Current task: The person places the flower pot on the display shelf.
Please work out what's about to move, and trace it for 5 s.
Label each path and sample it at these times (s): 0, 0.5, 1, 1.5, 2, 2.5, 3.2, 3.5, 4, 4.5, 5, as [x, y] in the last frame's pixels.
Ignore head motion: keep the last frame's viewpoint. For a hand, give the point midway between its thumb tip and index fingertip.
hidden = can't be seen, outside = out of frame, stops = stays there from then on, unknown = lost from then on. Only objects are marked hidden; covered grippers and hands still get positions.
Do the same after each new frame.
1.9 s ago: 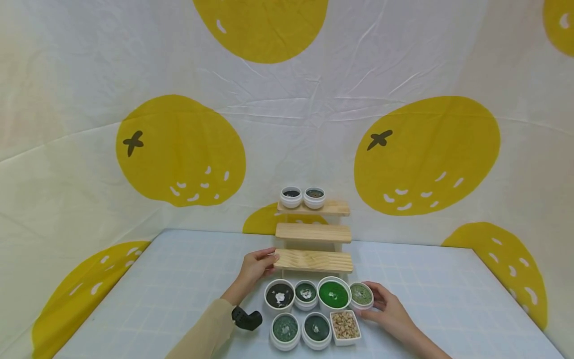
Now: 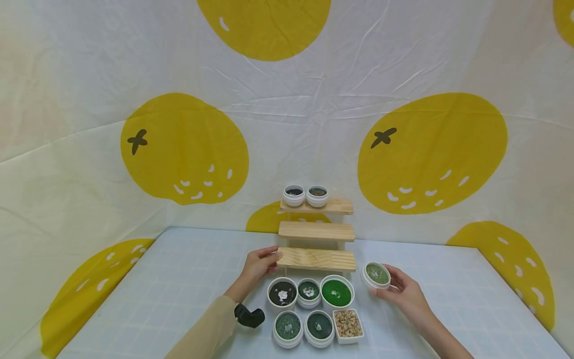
small round white pot with pale green filling: [377, 276] [372, 265] [361, 252] [356, 239] [349, 227] [349, 216] [350, 203] [349, 201] [345, 199] stops
right hand: [378, 280] [373, 268] [363, 254] [356, 240] [351, 228] [351, 217] [353, 204] [351, 202] [350, 200] stops

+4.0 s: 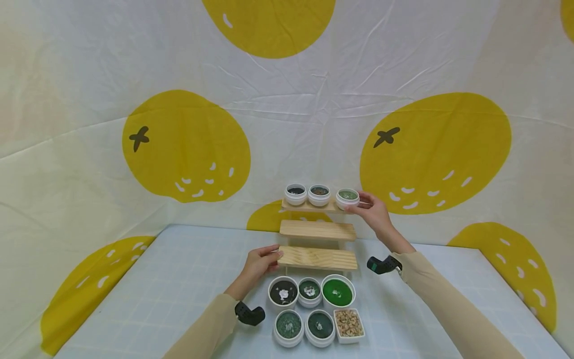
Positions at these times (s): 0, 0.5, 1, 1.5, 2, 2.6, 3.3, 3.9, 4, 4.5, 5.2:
right hand: [352, 199] [351, 198] [350, 198] [352, 200] [354, 209] [350, 227] [351, 258] [358, 282] [359, 287] [364, 306] [366, 317]

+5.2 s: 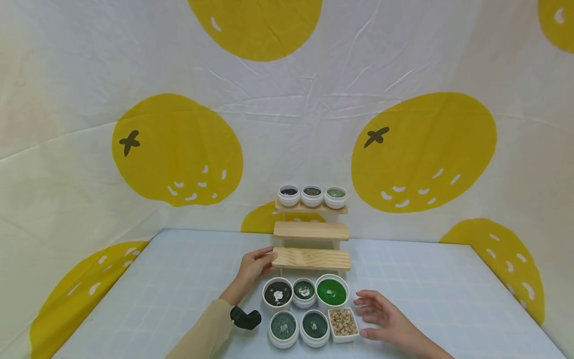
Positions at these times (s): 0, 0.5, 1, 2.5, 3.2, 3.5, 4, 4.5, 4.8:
square white pot with pebbles: [343, 324] [343, 324] [343, 326] [348, 330] [350, 327] [350, 320] [348, 306] [340, 298] [332, 292]
right hand: [360, 315] [354, 325] [353, 325] [350, 333] [351, 329] [353, 321] [351, 307] [343, 298] [335, 293]

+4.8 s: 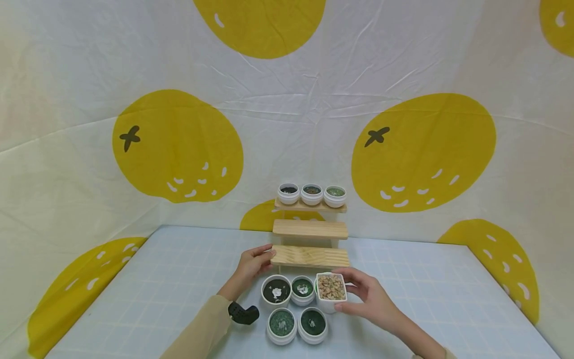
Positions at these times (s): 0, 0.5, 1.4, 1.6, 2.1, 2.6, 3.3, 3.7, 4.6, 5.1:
square white pot with pebbles: [331, 290] [317, 277] [297, 246] [296, 239] [291, 230] [288, 225] [287, 222] [287, 221] stops
right hand: [334, 290] [319, 276] [298, 245] [297, 238] [292, 229] [290, 224] [291, 221] stops

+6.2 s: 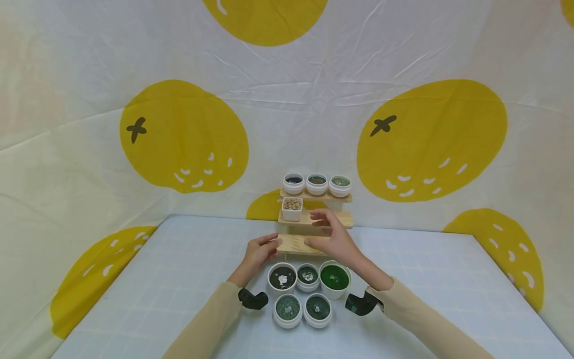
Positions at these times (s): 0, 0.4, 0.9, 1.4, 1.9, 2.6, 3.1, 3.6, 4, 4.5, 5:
right hand: [307, 229] [318, 240] [333, 260] [345, 266] [347, 274] [343, 279] [341, 281] [338, 282] [333, 282] stops

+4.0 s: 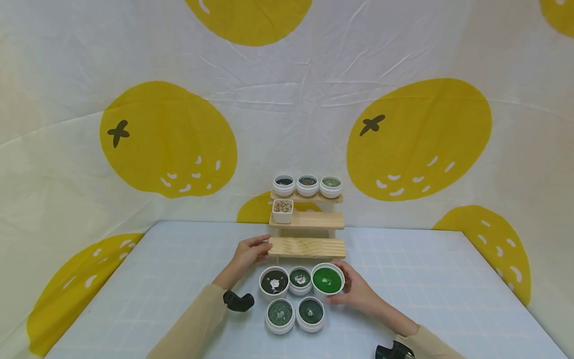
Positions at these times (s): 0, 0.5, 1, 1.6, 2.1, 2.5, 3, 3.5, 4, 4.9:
large round white pot with bright green filling: [327, 282] [328, 283] [328, 279] [325, 268] [320, 254] [316, 237] [311, 221] [309, 214] stops
right hand: [326, 284] [326, 285] [326, 281] [322, 270] [319, 255] [314, 236] [310, 220] [309, 212] stops

